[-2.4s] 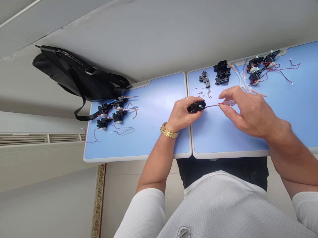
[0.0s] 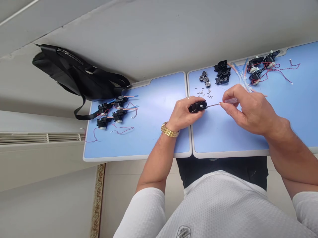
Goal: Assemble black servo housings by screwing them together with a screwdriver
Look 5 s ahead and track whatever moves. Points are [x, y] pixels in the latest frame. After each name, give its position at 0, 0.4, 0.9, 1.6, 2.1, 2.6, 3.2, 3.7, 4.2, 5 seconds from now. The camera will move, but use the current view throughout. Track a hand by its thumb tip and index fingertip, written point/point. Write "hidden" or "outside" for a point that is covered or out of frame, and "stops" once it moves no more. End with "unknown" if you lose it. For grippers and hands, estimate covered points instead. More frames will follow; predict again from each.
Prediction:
clear-handled screwdriver: [223, 103] [223, 103] [222, 105] [222, 105] [223, 105] [222, 106] [222, 106] [222, 105] [235, 92] [256, 70]
right hand: [222, 104]/[220, 103] [219, 103]/[226, 104] [218, 106]/[231, 109] [219, 106]/[223, 105] [220, 106]/[229, 108] [223, 107]/[226, 110] [223, 107]/[221, 108] [222, 106]/[224, 107] [242, 88]/[237, 95] [259, 71]/[249, 61]

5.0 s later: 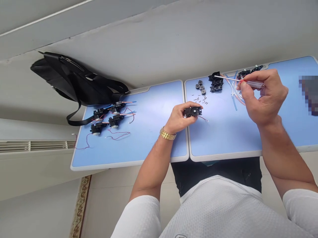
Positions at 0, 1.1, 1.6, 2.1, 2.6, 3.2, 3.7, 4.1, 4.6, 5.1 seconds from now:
black servo housing: [193, 112] [200, 112] [202, 113] [202, 112] [204, 120] [208, 124] [209, 125] [208, 123] [183, 102] [184, 102]
clear-handled screwdriver: [240, 81] [228, 118] [224, 118] stops
clear tube with blue and orange ends: hidden hidden [236, 94] [235, 100] [218, 131] [217, 133] [216, 127] stops
small round roller rotor: [203, 92] [203, 92] [203, 92] [203, 92] [203, 92] [203, 92] [203, 92] [203, 92] [205, 89] [212, 94]
left hand: [194, 117]/[201, 110] [203, 119]/[209, 111] [204, 121]/[210, 113] [204, 120]/[209, 113] [206, 128]/[211, 122] [206, 133]/[218, 124] [206, 133]/[219, 125] [205, 132]/[216, 127] [190, 109]/[191, 102] [190, 109]/[192, 102]
right hand: [244, 82]/[237, 73] [233, 114]/[230, 113] [236, 102]/[237, 99] [239, 106]/[239, 109] [219, 138]/[227, 139] [219, 141]/[226, 142] [227, 111]/[227, 115] [210, 92]/[205, 88] [208, 91]/[205, 88] [216, 96]/[215, 93]

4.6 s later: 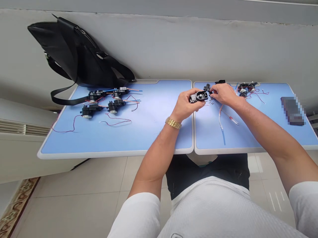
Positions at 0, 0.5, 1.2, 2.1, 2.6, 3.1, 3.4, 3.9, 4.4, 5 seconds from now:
black servo housing: [198, 97] [198, 97] [203, 103] [211, 119] [212, 120] stops
small round roller rotor: [211, 92] [220, 96] [222, 119] [222, 119] [222, 119] [223, 117] [223, 117] [223, 120] stops
left hand: [203, 104]/[205, 98] [203, 104]/[205, 99] [206, 109]/[208, 105] [208, 125]/[217, 120] [208, 126]/[219, 120] stops
right hand: [212, 95]/[209, 93] [222, 99]/[221, 96] [224, 121]/[222, 118] [225, 127]/[225, 128] [226, 126]/[226, 128] [225, 125]/[226, 119] [224, 124]/[225, 113] [223, 125]/[222, 119] [225, 124]/[223, 124] [227, 123]/[222, 117]

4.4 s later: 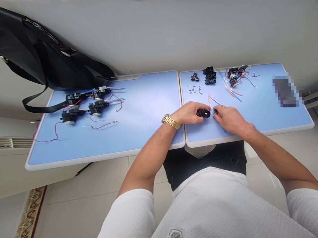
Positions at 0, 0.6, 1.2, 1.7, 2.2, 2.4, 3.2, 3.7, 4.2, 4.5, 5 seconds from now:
black servo housing: [204, 113] [204, 113] [204, 114] [204, 113] [204, 114] [204, 114] [204, 110] [205, 111] [207, 116] [208, 119] [208, 121]
clear tube with blue and orange ends: [212, 112] [212, 112] [212, 112] [212, 112] [212, 112] [212, 112] [212, 112] [212, 112] [212, 112] [212, 112] [217, 106]
left hand: [200, 119]/[210, 112] [200, 119]/[211, 111] [200, 119]/[211, 112] [200, 120]/[211, 112] [200, 120]/[211, 113] [200, 120]/[211, 113] [206, 118]/[212, 113] [207, 119]/[212, 114] [205, 122]/[212, 119] [204, 123]/[212, 121] [204, 125]/[209, 125]
right hand: [216, 114]/[215, 114] [219, 113]/[213, 108] [220, 112]/[216, 108] [217, 112]/[214, 107] [215, 115]/[214, 111] [216, 114]/[214, 111] [216, 114]/[213, 111] [216, 113]/[212, 113] [215, 113]/[210, 111] [216, 113]/[214, 115] [217, 114]/[212, 107]

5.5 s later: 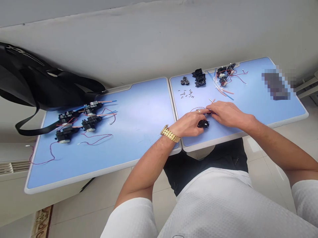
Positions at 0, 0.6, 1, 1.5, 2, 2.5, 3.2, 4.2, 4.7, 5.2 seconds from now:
black servo housing: [203, 124] [202, 122] [200, 119] [191, 107] [185, 103] [184, 103] [184, 103] [184, 104] stops
clear tube with blue and orange ends: [207, 109] [205, 109] [205, 108] [206, 94] [198, 81] [203, 68] [201, 76] [202, 77] [199, 81] [200, 82]
small round roller rotor: [209, 113] [207, 113] [204, 111] [201, 102] [194, 98] [193, 96] [193, 100] [193, 101] stops
left hand: [199, 128]/[206, 126] [198, 127]/[205, 125] [197, 125]/[205, 121] [198, 115]/[202, 106] [192, 109]/[196, 101] [191, 109]/[193, 103] [190, 111]/[192, 106] [191, 111]/[191, 108] stops
right hand: [214, 113]/[210, 115] [212, 112]/[210, 113] [212, 109]/[208, 109] [208, 101]/[204, 102] [199, 99]/[196, 101] [196, 97]/[196, 99] [196, 100]/[190, 101] [195, 100]/[196, 103] [194, 99]/[195, 101] [194, 102]/[202, 106]

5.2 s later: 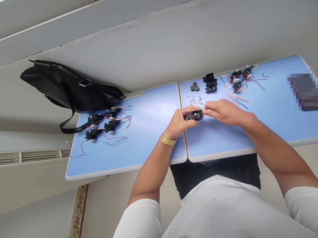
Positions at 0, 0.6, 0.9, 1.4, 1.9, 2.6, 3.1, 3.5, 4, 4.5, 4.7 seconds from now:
clear tube with blue and orange ends: [203, 112] [209, 102] [201, 114] [202, 115] [201, 113] [200, 111] [205, 111] stops
small round roller rotor: [202, 112] [206, 102] [199, 114] [199, 115] [198, 114] [198, 113] [200, 113] [200, 113] stops
left hand: [199, 123]/[201, 118] [198, 120]/[203, 112] [197, 120]/[203, 112] [197, 120]/[203, 112] [196, 118]/[201, 110] [199, 118]/[202, 109] [199, 114]/[204, 109] [200, 115]/[205, 110] stops
right hand: [203, 112]/[211, 116] [207, 102]/[214, 107] [202, 114]/[210, 118] [202, 113]/[212, 118] [200, 111]/[213, 117] [200, 110]/[212, 115] [201, 110]/[210, 116] [205, 111]/[214, 117] [206, 112]/[219, 116] [208, 112]/[221, 115] [207, 112]/[218, 117]

